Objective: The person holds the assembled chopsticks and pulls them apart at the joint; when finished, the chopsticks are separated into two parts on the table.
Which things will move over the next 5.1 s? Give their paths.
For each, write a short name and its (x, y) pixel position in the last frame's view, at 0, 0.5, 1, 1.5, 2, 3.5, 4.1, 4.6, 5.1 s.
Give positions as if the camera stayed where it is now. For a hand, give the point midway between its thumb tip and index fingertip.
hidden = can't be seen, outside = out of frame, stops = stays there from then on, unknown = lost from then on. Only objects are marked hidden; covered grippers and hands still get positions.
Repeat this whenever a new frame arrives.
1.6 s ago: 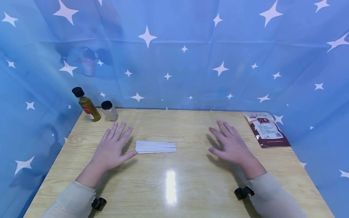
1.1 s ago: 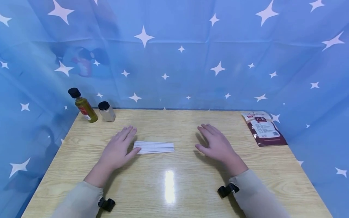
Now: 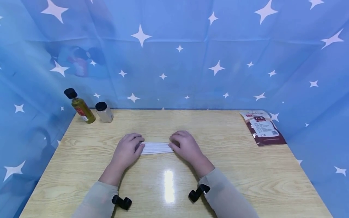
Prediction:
white chopstick handle half: (146, 143) (146, 143) (146, 143) (146, 142) (148, 142) (173, 142) (182, 140) (188, 135) (189, 132)
white chopstick tip half: (165, 143) (165, 143) (165, 144) (165, 141) (167, 141) (189, 142) (198, 140) (205, 136) (211, 133)
left hand: (148, 142) (148, 144) (147, 144) (147, 142) (150, 143) (175, 143) (184, 141) (190, 134) (191, 131)
right hand: (173, 142) (173, 144) (174, 144) (173, 141) (174, 142) (195, 143) (204, 141) (210, 137) (219, 133)

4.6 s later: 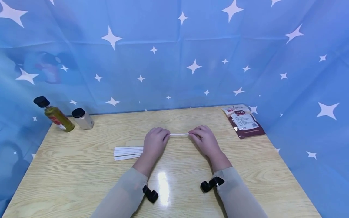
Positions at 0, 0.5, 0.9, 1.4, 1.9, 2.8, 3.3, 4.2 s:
white chopstick tip half: (188, 134) (194, 130) (200, 129) stops
left hand: (173, 134) (175, 131) (175, 131) (175, 130) (174, 130) (175, 129) (172, 131) (155, 134)
right hand: (194, 134) (202, 130) (207, 129) (208, 129) (207, 128) (207, 125) (198, 126) (172, 133)

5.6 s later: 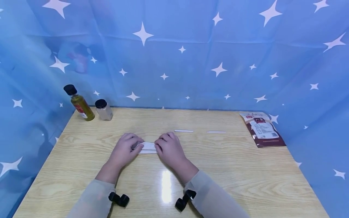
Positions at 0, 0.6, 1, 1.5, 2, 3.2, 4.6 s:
white chopstick handle half: (143, 143) (143, 143) (143, 143) (141, 141) (141, 142) (155, 142) (182, 144)
white chopstick tip half: (154, 144) (155, 144) (157, 144) (157, 143) (158, 143) (171, 143) (196, 146)
left hand: (147, 144) (148, 144) (147, 144) (146, 142) (146, 143) (159, 144) (185, 145)
right hand: (159, 144) (159, 145) (159, 145) (160, 143) (160, 143) (173, 144) (199, 146)

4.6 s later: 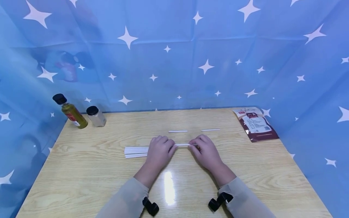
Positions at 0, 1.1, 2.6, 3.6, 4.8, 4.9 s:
white chopstick handle half: (176, 145) (185, 144) (185, 147) stops
white chopstick tip half: (190, 145) (200, 144) (199, 146) (200, 147) (199, 147) (196, 147)
left hand: (179, 145) (189, 145) (189, 147) (190, 148) stops
right hand: (193, 145) (203, 145) (203, 146) (204, 147) (200, 147) (199, 147)

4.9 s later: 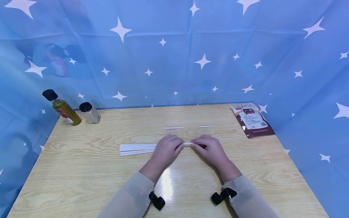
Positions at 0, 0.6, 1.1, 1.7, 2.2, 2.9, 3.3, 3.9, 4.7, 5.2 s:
white chopstick handle half: (184, 144) (184, 145) (179, 143) (180, 140) (180, 135) (183, 130) (182, 130) (181, 131) (175, 132) (175, 132)
white chopstick tip half: (193, 144) (190, 145) (198, 140) (197, 138) (201, 132) (201, 130) (201, 130) (202, 130) (205, 129) (207, 129)
left hand: (189, 145) (190, 146) (184, 144) (185, 142) (184, 135) (185, 130) (185, 130) (184, 130) (177, 132) (168, 134)
right hand: (196, 144) (193, 146) (201, 141) (200, 139) (206, 132) (206, 130) (206, 130) (206, 130) (192, 132) (180, 135)

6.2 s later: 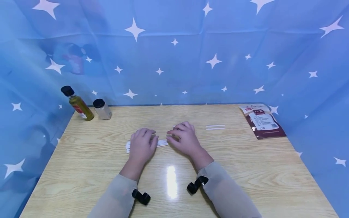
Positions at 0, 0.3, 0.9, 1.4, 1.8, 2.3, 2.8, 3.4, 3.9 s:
white two-piece chopstick: (160, 140) (160, 140) (144, 142) (144, 141) (144, 141) (146, 139) (152, 139) (162, 139) (169, 137)
left hand: (160, 134) (151, 138) (147, 141) (148, 141) (148, 140) (149, 139) (154, 138) (163, 138) (168, 137)
right hand: (172, 136) (166, 138) (157, 141) (157, 141) (158, 140) (161, 138) (164, 138) (172, 138) (178, 137)

